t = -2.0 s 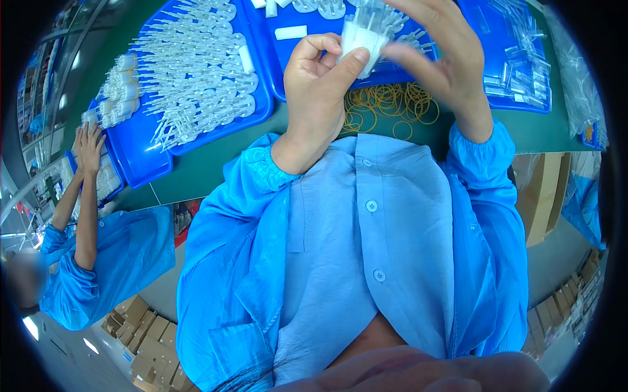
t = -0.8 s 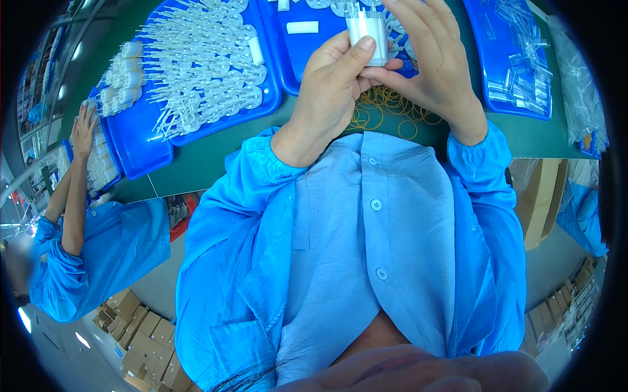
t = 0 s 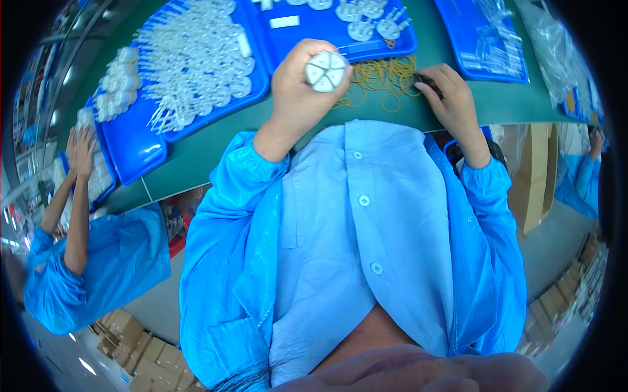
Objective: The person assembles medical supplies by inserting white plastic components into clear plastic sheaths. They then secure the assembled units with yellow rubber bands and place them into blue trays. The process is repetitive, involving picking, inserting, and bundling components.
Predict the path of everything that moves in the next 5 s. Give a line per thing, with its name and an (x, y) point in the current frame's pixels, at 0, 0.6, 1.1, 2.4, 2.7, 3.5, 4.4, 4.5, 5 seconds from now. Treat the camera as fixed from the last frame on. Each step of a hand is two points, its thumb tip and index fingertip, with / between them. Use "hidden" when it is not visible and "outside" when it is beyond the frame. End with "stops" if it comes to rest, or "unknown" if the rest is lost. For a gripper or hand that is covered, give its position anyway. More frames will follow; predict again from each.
white cylindrical assembly with clear divider: (326, 72) (333, 79) (330, 72) (327, 68) (298, 65) (135, 90) hidden hidden hidden
yellow rubber band: hidden (361, 48) (327, 59) (304, 79) (282, 88) hidden hidden hidden hidden
left hand: (350, 72)/(336, 55) (352, 78)/(339, 58) (344, 71)/(330, 53) (347, 86)/(322, 38) (324, 93)/(273, 33) (148, 91)/(128, 96) (224, 112)/(209, 118) (278, 73)/(271, 68) outside
right hand: (422, 82)/(424, 76) (381, 44)/(380, 36) (340, 50)/(332, 42) (314, 93)/(270, 10) (291, 100)/(269, 28) (353, 43)/(338, 25) (392, 39)/(387, 33) (410, 28)/(408, 22) (434, 9)/(429, 1)

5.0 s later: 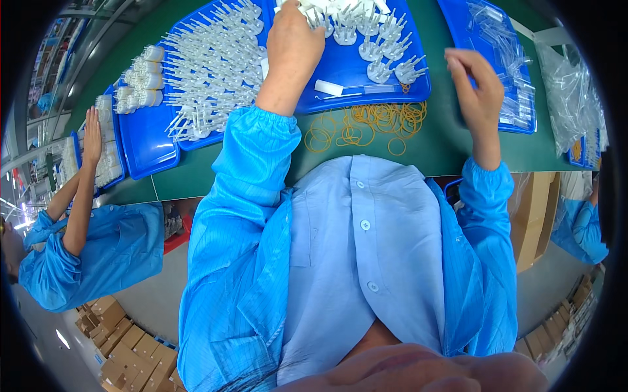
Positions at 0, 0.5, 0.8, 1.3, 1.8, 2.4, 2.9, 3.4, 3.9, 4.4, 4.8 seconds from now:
round plastic base with prongs: hidden (327, 31) (321, 31) (298, 17) (293, 15) (301, 17) (300, 17) (309, 21) (311, 21) (289, 19) (292, 19)
white wedge piece: hidden hidden hidden outside outside outside (352, 8) (351, 13) (335, 19) (313, 12) (315, 13)
left hand: (316, 21)/(308, 12) (319, 17)/(323, 22) (311, 24)/(318, 10) (309, 27)/(293, 9) (308, 31)/(282, 6) (314, 32)/(291, 8) (313, 30)/(294, 12) (310, 29)/(303, 12) (321, 33)/(308, 11) (302, 26)/(278, 6) (308, 29)/(286, 8)
right hand: (451, 59)/(448, 50) (382, 5)/(388, 1) outside outside outside outside outside (383, 11)/outside (365, 18)/(352, 8) outside outside

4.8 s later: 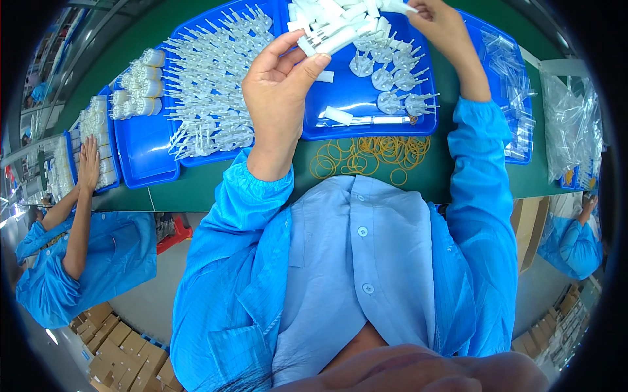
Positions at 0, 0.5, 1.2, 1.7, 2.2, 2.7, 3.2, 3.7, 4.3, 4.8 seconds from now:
round plastic base with prongs: (311, 45) (332, 53) (339, 57) (342, 61) (311, 49) (312, 48) (335, 57) (340, 60) (335, 57) (341, 60)
white wedge piece: (337, 41) (361, 54) (370, 64) (370, 66) hidden hidden hidden hidden hidden hidden
white wedge piece: (397, 7) (410, 24) (378, 43) (368, 53) (345, 44) (341, 42) (366, 56) (370, 62) (363, 58) (372, 61)
white wedge piece: hidden hidden hidden hidden hidden (396, 3) (409, 25) (399, 31) (394, 34) (375, 46)
left hand: (328, 59)/(305, 30) (341, 71)/(323, 34) (349, 74)/(331, 39) (355, 80)/(336, 41) (332, 66)/(305, 31) (330, 66)/(305, 35) (341, 74)/(325, 38) (352, 77)/(335, 42) (346, 74)/(327, 38) (348, 75)/(336, 42)
right hand: (409, 13)/(407, 9) (426, 22)/(420, 7) (402, 39)/(397, 26) (400, 52)/(392, 41) outside (402, 5)/(399, 5) (428, 19)/(426, 4) (421, 23)/(420, 13) (415, 25)/(417, 13) (405, 38)/(397, 31)

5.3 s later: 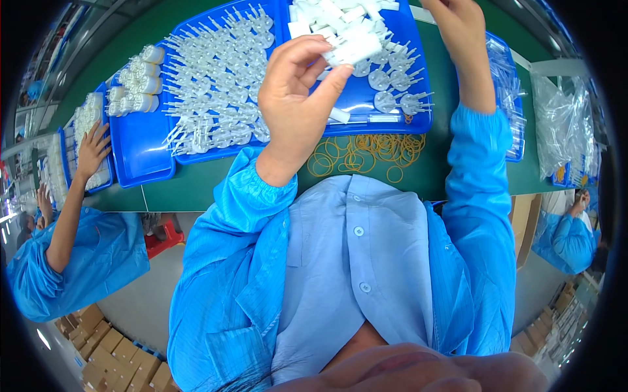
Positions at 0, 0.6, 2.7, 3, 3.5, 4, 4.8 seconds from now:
round plastic base with prongs: (332, 56) (313, 46) (319, 49) (316, 47) (325, 49) (341, 57) (343, 59)
white wedge piece: (358, 47) (341, 37) hidden hidden hidden hidden hidden
white wedge piece: hidden (388, 16) (349, 40) (345, 39) (351, 43) (370, 58) hidden
white wedge piece: hidden hidden hidden outside (406, 13) (397, 33) (370, 44)
left hand: (349, 75)/(329, 44) (333, 62)/(308, 33) (343, 66)/(321, 36) (338, 64)/(314, 32) (342, 68)/(322, 33) (351, 75)/(338, 38) (352, 77)/(343, 40)
right hand: outside (390, 15)/(397, 14) outside outside (417, 12)/(409, 11) (411, 29)/(400, 20) (398, 42)/(389, 32)

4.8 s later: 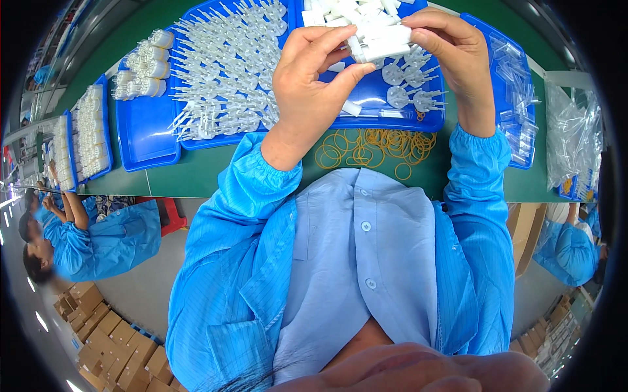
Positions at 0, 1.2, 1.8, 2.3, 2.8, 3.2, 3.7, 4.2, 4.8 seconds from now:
round plastic base with prongs: (357, 49) (353, 95) (358, 78) (319, 56) (319, 46) (318, 51) (323, 55) stops
clear plastic divider: hidden (510, 136) (473, 93) (398, 36) (411, 30) (411, 35) (394, 40) stops
left hand: (366, 68)/(359, 30) (355, 98)/(353, 67) (368, 98)/(362, 61) (329, 64)/(323, 31) (341, 53)/(329, 24) (339, 59)/(328, 30) (346, 67)/(338, 39) (344, 66)/(339, 38) (341, 62)/(338, 40)
right hand: (415, 37)/(406, 25) (508, 131)/(514, 126) (478, 106)/(481, 88) (431, 38)/(424, 24) (434, 38)/(425, 19) (440, 30)/(430, 17) (412, 38)/(400, 30) (417, 32)/(397, 26) (409, 41)/(399, 29)

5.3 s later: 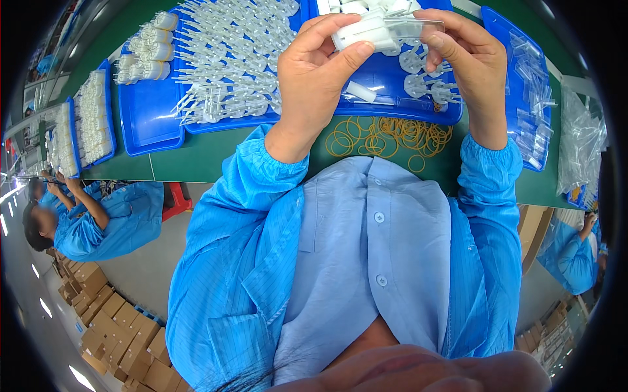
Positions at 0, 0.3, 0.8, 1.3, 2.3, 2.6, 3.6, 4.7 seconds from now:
round plastic base with prongs: (341, 40) (339, 44) (337, 47) (340, 47) (339, 51) (340, 50) (340, 58) (377, 79)
clear plastic divider: (410, 27) (405, 28) (396, 35) (400, 35) (403, 32) (404, 34) (401, 31) (387, 29)
left hand: (369, 50)/(359, 20) (367, 48)/(360, 26) (363, 42)/(356, 26) (365, 45)/(355, 30) (372, 51)/(357, 30) (372, 52)/(357, 29) (376, 56)/(360, 37) (376, 59)/(366, 56)
right hand: (431, 36)/(419, 15) (425, 38)/(412, 17) (418, 38)/(403, 21) (421, 36)/(405, 21) (427, 30)/(413, 24) (426, 34)/(412, 26) (425, 31)/(407, 23) (377, 78)/outside

